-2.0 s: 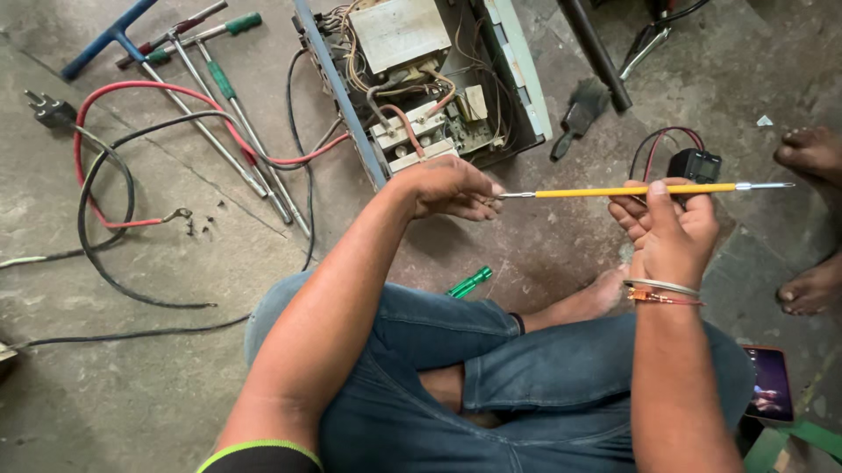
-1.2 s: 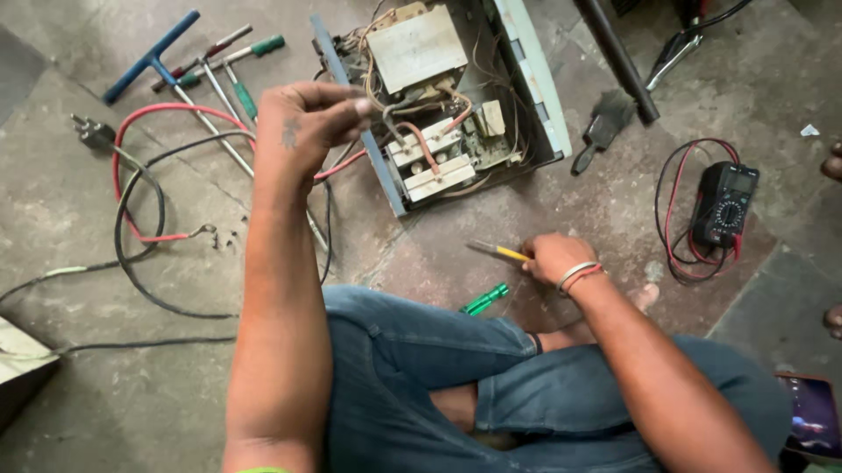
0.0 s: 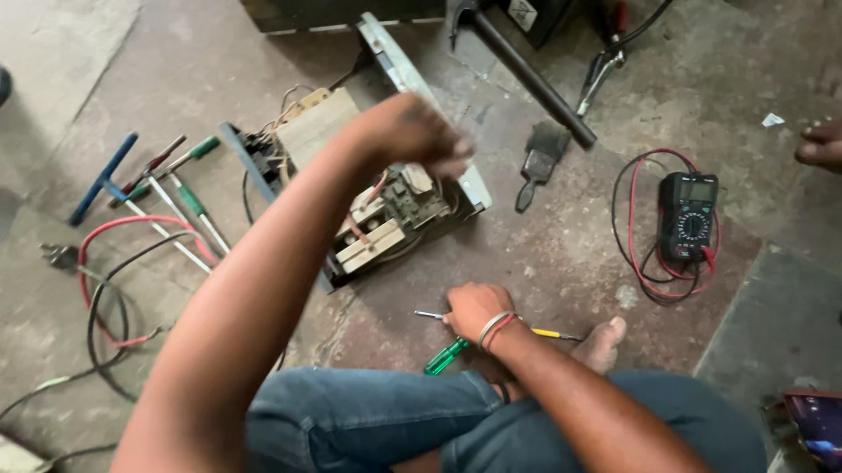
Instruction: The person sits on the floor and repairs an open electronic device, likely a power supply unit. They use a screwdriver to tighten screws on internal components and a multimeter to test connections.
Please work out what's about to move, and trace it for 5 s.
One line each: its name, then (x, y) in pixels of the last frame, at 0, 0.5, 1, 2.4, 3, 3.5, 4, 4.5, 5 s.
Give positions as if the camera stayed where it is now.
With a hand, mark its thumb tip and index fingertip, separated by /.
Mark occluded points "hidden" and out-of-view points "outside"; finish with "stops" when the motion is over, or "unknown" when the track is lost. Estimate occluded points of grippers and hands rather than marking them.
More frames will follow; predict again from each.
yellow screwdriver shaft: (500, 327) (495, 309) stops
black paintbrush: (539, 164) (539, 164) (539, 164) (423, 112) (400, 137) (373, 225) (371, 184) (347, 149) (324, 153)
open power supply unit: (358, 171) (358, 171) (358, 171) (348, 145) (360, 143) (366, 138) stops
left hand: (457, 139)/(442, 155) (456, 101)/(453, 19) (277, 248)/(232, 198) (223, 182)/(227, 163) (224, 181)/(223, 165) (231, 177)/(226, 169) (247, 173)/(239, 165) (253, 175)/(243, 165) (246, 175)/(239, 166)
right hand: (445, 320)/(459, 309) (415, 285)/(418, 290) (543, 202)/(533, 167) (387, 115)/(396, 109) (378, 147)/(379, 140) (348, 217)/(348, 210) (348, 210)/(350, 203) (316, 170)/(320, 162) (284, 167)/(288, 161)

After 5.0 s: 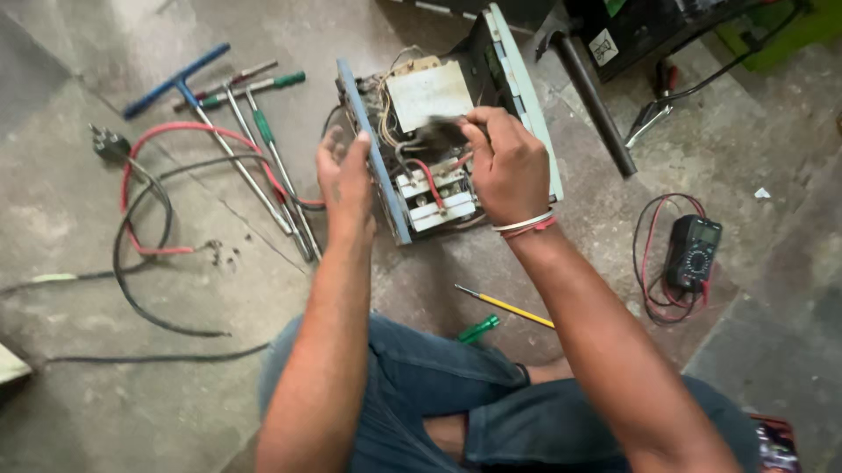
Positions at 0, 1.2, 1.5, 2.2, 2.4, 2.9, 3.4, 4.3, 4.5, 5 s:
black paintbrush: (454, 133) (418, 176) (421, 178) (446, 167) (442, 154) (459, 157) (478, 173) (478, 45) (410, 52) (423, 31)
left hand: (361, 137)/(337, 130) (336, 128)/(350, 130) (338, 129)/(352, 133) (337, 131)/(352, 132) (344, 130)/(373, 132) (345, 134)/(363, 133) (348, 132)/(372, 133) (333, 124)/(328, 127) stops
right hand: (459, 128)/(458, 125) (436, 169)/(436, 162) (434, 153)/(444, 153) (452, 137)/(466, 142) (443, 153)/(456, 157) (466, 153)/(482, 157) (485, 155)/(499, 161) (470, 40)/(486, 38) (424, 26)/(433, 24) (430, 5)/(442, 2)

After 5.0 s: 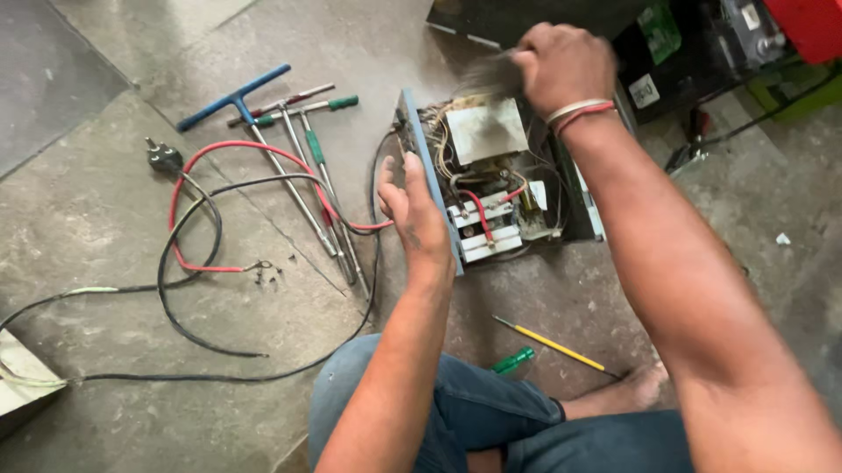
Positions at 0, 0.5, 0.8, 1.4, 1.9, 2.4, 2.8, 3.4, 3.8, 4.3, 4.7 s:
black paintbrush: (500, 76) (477, 133) (439, 162) hidden hidden (475, 239) (526, 306) (674, 211) (614, 208) (606, 213) (599, 217)
open power supply unit: (500, 171) (518, 172) stops
left hand: (409, 162)/(390, 160) (346, 186)/(353, 166) (339, 191)/(340, 173) (336, 191)/(347, 168) (332, 197)/(349, 165) (327, 188)/(333, 159) (316, 184)/(332, 153) (356, 164)/(380, 142) (359, 157)/(390, 137) (355, 156)/(394, 135) (355, 153)/(396, 133)
right hand: (515, 54)/(525, 53) (476, 84)/(486, 87) (437, 148)/(447, 142) (434, 111)/(449, 109) (451, 191)/(458, 182) (472, 286)/(478, 276) (524, 329)/(527, 316) (700, 230)/(698, 218) (620, 212)/(622, 213) (603, 243)/(603, 242) (606, 222)/(606, 215)

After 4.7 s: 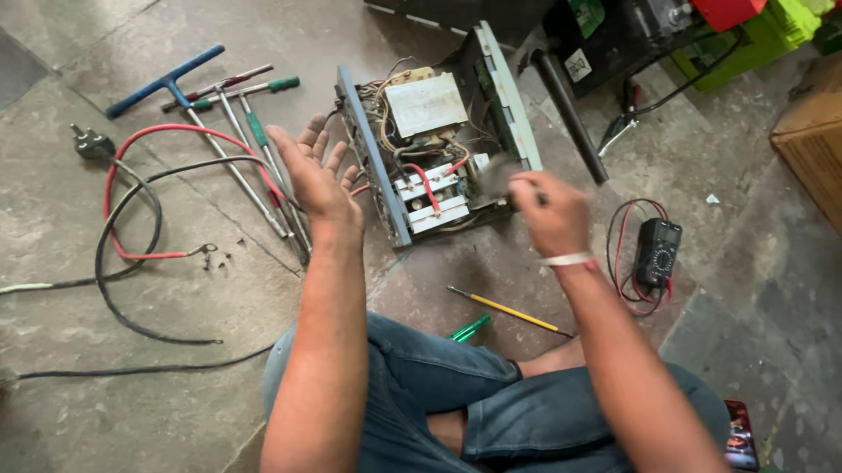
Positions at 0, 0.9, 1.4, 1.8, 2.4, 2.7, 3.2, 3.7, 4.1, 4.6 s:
black paintbrush: (510, 181) (497, 196) (484, 190) (487, 193) (484, 186) (483, 198) (492, 176) (463, 278) (453, 287) (483, 269)
right hand: (516, 185)/(517, 179) (488, 197)/(491, 189) (481, 189)/(483, 184) (481, 191)/(494, 185) (479, 192)/(491, 186) (484, 201)/(486, 193) (487, 177)/(496, 179) (462, 276)/(457, 259) (461, 297)/(456, 282) (469, 275)/(469, 259)

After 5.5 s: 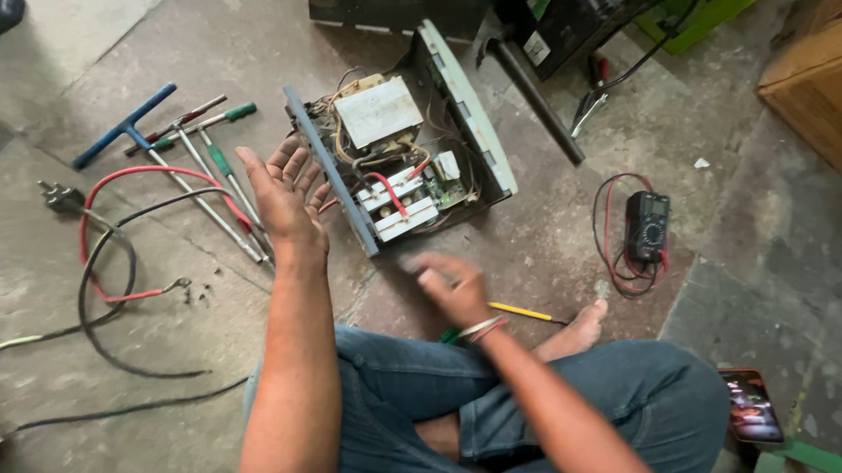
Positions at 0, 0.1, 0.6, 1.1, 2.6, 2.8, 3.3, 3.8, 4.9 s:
yellow screwdriver shaft: (505, 307) (505, 307) (505, 307) (505, 307) (505, 307) (505, 307) (505, 307) (505, 307) (483, 331)
green screwdriver handle: (454, 334) (454, 334) (454, 334) (454, 334) (454, 334) (454, 334) (454, 334) (454, 334) (462, 353)
black paintbrush: (424, 267) (470, 241) (483, 225) (446, 255) (421, 105) (383, 93) (405, 42) (544, 212) (544, 219)
open power supply unit: (400, 148) (400, 148) (400, 148) (400, 148) (388, 152) (391, 164) stops
left hand: (240, 156)/(294, 141) (239, 157)/(290, 142) (273, 146)/(304, 142) (295, 147)/(311, 143) (298, 155)/(274, 151) (297, 151)/(279, 147) (461, 273)/(449, 245) (336, 186)/(315, 165) (456, 344)/(452, 328)
right hand: (424, 275)/(421, 260) (467, 247)/(466, 232) (482, 238)/(482, 225) (446, 258)/(445, 246) (417, 88)/(427, 91) (386, 84)/(391, 90) (393, 35)/(407, 34) (547, 233)/(540, 214) (467, 317)/(464, 302)

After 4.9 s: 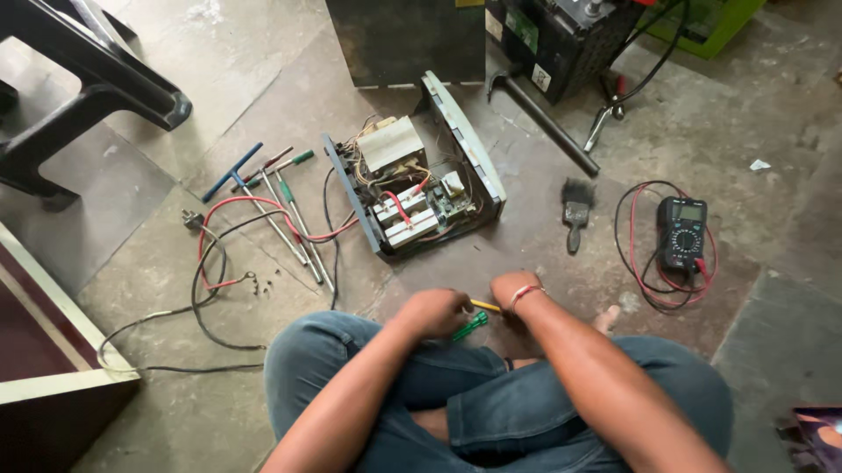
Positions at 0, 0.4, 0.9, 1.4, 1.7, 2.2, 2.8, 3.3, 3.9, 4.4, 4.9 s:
yellow screwdriver shaft: (492, 307) (503, 278) (523, 181) (490, 194) (476, 232) (478, 233) (478, 236) (452, 283) (458, 307) (474, 307) (464, 313)
green screwdriver handle: (470, 326) (471, 320) (455, 262) (457, 263) (460, 272) (459, 274) (462, 284) hidden hidden (529, 315) (533, 320)
left hand: (466, 318)/(466, 306) (467, 326)/(465, 311) (462, 272)/(460, 256) (469, 267)/(460, 260) (466, 279)/(461, 271) (467, 286)/(460, 274) (466, 295)/(464, 287) (460, 318)/(460, 309) (459, 317)/(455, 291) (455, 303)/(444, 294) (301, 202)/(296, 193)
right hand: (504, 308)/(504, 295) (493, 277)/(494, 268) (512, 195)/(510, 183) (478, 215)/(484, 198) (468, 248)/(468, 237) (468, 250)/(471, 240) (459, 265)/(468, 267) (475, 300)/(480, 294) (478, 293)/(477, 289) (478, 304)/(480, 295) (473, 305)/(478, 299)

